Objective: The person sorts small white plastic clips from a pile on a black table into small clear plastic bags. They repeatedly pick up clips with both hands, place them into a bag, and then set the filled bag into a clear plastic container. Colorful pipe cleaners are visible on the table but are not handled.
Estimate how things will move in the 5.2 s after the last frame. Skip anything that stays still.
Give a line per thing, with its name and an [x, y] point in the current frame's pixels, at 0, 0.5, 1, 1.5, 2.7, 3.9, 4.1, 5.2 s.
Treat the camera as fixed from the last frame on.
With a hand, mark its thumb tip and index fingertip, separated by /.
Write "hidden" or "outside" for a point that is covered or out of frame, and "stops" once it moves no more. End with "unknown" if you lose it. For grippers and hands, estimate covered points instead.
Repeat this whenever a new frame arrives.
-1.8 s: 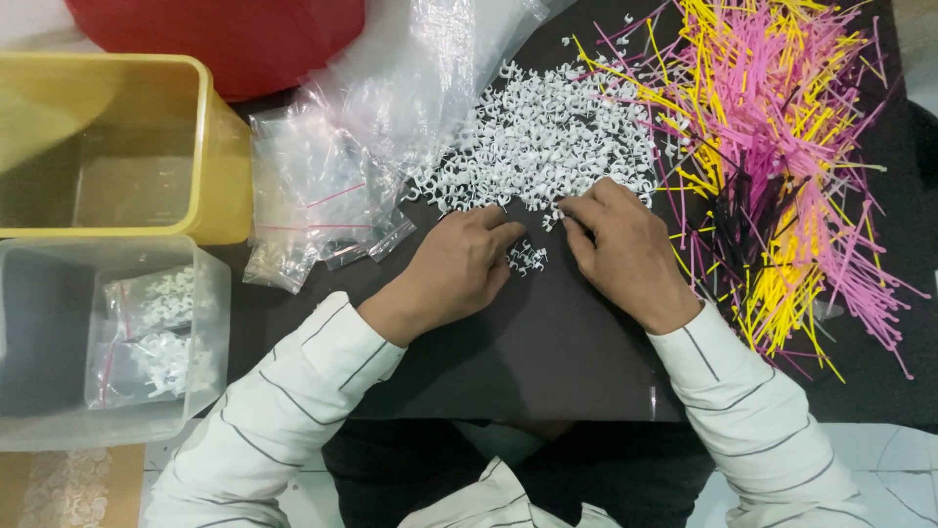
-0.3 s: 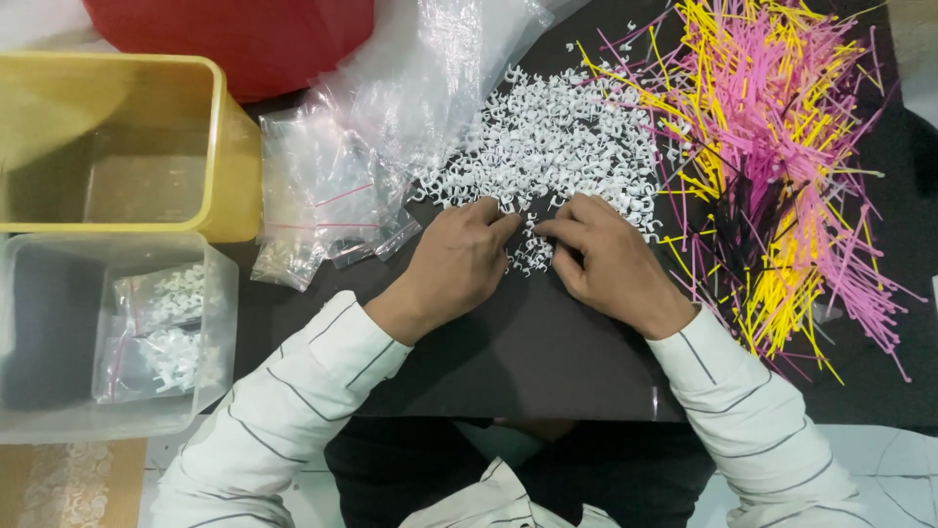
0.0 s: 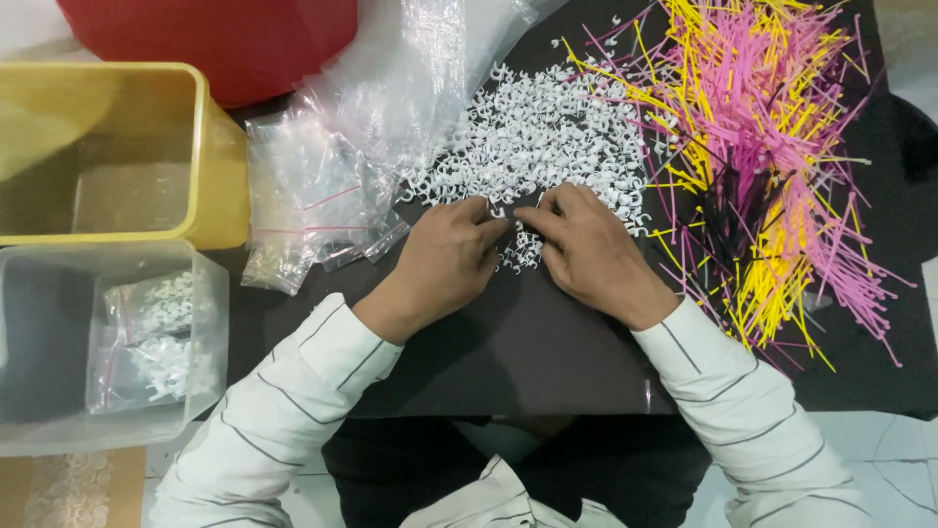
left hand: [488, 247]/[503, 225] [478, 236]/[493, 206] [484, 246]/[507, 215] [483, 237]/[500, 211] [504, 261]/[520, 228] [505, 265]/[520, 240] [507, 263]/[530, 232] [507, 264]/[524, 242]
right hand: [554, 235]/[522, 218] [555, 226]/[519, 206] [555, 225]/[522, 206] [553, 230]/[528, 221] [564, 221]/[553, 211] [578, 233]/[575, 227] [575, 233]/[567, 217] [572, 230]/[555, 221]

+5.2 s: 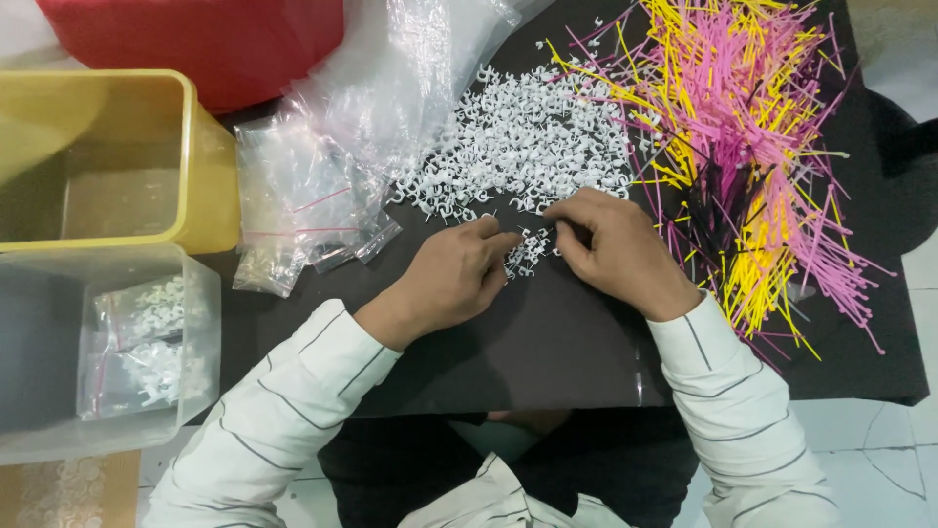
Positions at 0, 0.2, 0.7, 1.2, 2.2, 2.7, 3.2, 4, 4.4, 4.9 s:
small bunch of white plastic clips: [526, 252] [526, 252] [526, 252] [526, 252] [520, 261] [519, 261] [519, 266] stops
left hand: [498, 262]/[514, 240] [497, 263]/[513, 239] [494, 263]/[511, 242] [495, 263]/[513, 238] [491, 288]/[508, 234] [499, 284]/[510, 229] [496, 299]/[506, 240] [473, 245]/[482, 221] [476, 250]/[486, 223] [479, 252]/[488, 225]
right hand: [561, 227]/[543, 218] [567, 220]/[552, 204] [572, 223]/[561, 214] [571, 216]/[559, 201] [556, 258]/[534, 239] [567, 249]/[539, 219] [551, 280]/[520, 236] [554, 219]/[548, 206] [529, 215]/[524, 196] [544, 197]/[533, 193]

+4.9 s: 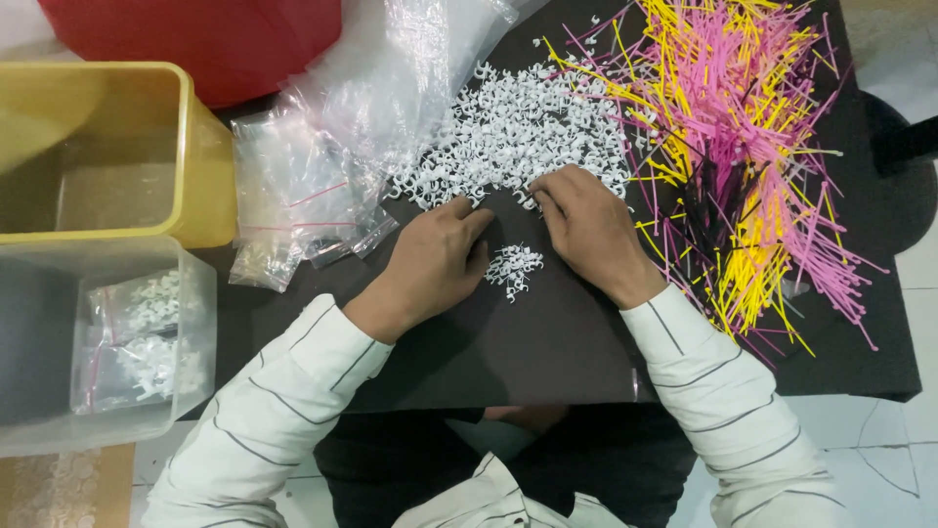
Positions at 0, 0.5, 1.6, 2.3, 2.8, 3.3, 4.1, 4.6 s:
left hand: [476, 248]/[486, 221] [477, 249]/[487, 222] [453, 237]/[460, 229] [443, 209]/[451, 204] [460, 223]/[463, 218] [462, 217]/[468, 197] [483, 229]/[488, 219] [487, 233]/[487, 231]
right hand: [541, 194]/[530, 189] [536, 208]/[531, 199] [532, 227]/[514, 221] [513, 194]/[497, 179] [515, 211]/[497, 201] [539, 209]/[512, 201] [527, 221]/[502, 210] [528, 230]/[499, 221]

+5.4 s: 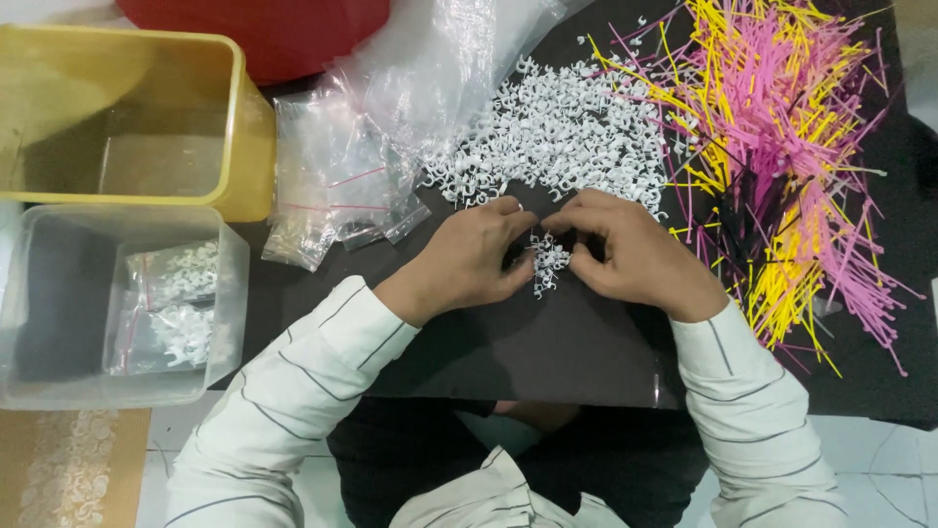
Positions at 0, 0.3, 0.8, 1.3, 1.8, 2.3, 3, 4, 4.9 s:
small bunch of white plastic clips: [547, 263] [539, 265] [538, 265] [528, 260] [535, 266] stops
small clear plastic bag: hidden hidden hidden hidden [335, 190] [342, 187] [571, 179] [561, 195] [557, 198]
left hand: [532, 257]/[529, 225] [530, 298]/[530, 239] [524, 287]/[526, 251] [551, 289]/[537, 247] [350, 201]/[357, 144] [362, 195]/[365, 184] [580, 169]/[580, 166] [570, 202]/[550, 219] [571, 227]/[579, 168]
right hand: [574, 250]/[544, 229] [570, 282]/[543, 229] [561, 287]/[540, 237] [554, 281]/[538, 240] [550, 265]/[537, 237] [550, 265]/[539, 237] [562, 196]/[568, 159] [569, 184]/[562, 177] [572, 185]/[569, 174]

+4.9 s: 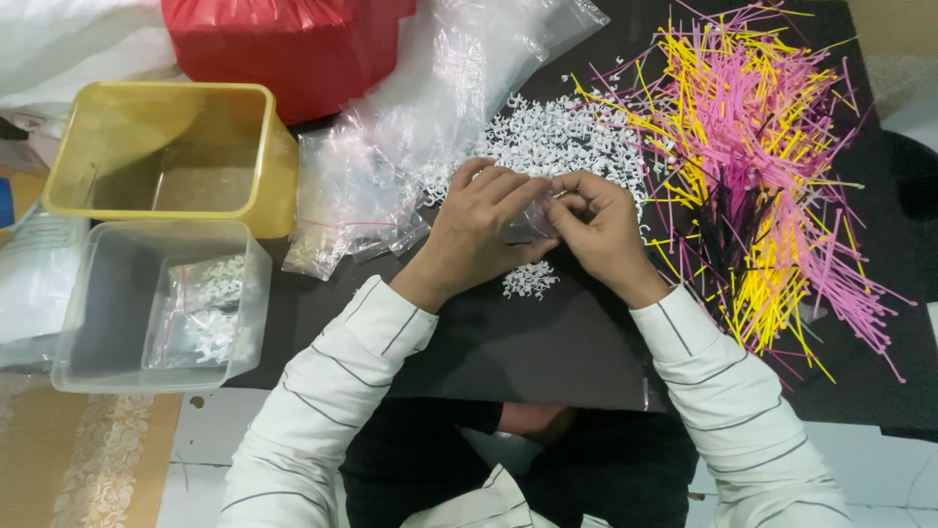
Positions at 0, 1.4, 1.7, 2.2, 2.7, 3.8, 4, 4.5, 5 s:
small bunch of white plastic clips: [529, 279] [522, 281] [536, 274] [545, 275] [554, 268] [606, 226] [597, 216] [572, 234] [536, 253]
small clear plastic bag: [535, 214] [506, 205] [507, 213] [499, 222] [500, 226] [531, 250] stops
left hand: [549, 240]/[550, 186] [523, 222]/[520, 182] [521, 230]/[519, 188] [518, 240]/[517, 193] [514, 245]/[512, 199] [546, 274]/[546, 229] stops
right hand: [549, 203]/[547, 194] [489, 300]/[500, 267] [506, 278]/[515, 268] [502, 278]/[516, 269] [518, 257]/[544, 276] [641, 174]/[605, 207] [629, 169]/[589, 205] [621, 175]/[575, 218] [615, 182]/[567, 220]

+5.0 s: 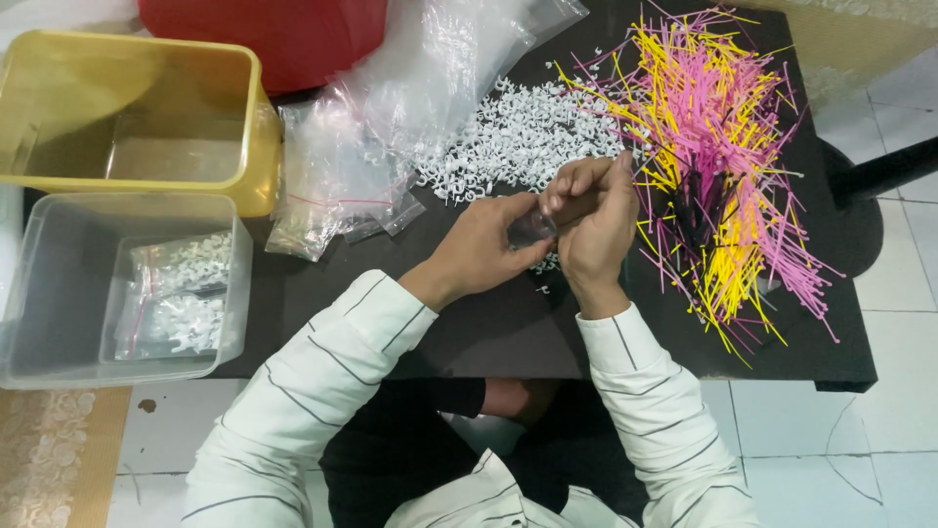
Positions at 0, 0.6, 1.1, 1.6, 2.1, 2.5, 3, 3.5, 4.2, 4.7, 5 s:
small bunch of white plastic clips: [531, 230] [513, 217] [512, 217] [507, 213] [503, 210] [513, 220] [523, 228] [521, 230] [503, 217] stops
small clear plastic bag: [532, 227] [521, 210] [518, 210] [514, 207] [509, 203] [517, 215] [531, 223] [527, 224] [515, 207] stops
left hand: [551, 246]/[549, 210] [540, 220]/[536, 184] [541, 218]/[534, 177] [537, 217]/[529, 176] [534, 214]/[525, 175] [540, 226]/[535, 186] [550, 239]/[548, 200] [552, 240]/[542, 205] [543, 221]/[534, 182] stops
right hand: [629, 152]/[580, 190] [552, 291]/[580, 236] [507, 264]/[538, 228] [510, 241]/[531, 243] [543, 207]/[553, 243] [579, 197]/[584, 216] [618, 147]/[611, 186] [623, 131]/[573, 174] [572, 202]/[563, 190] [557, 226]/[547, 218] [565, 251]/[556, 234]

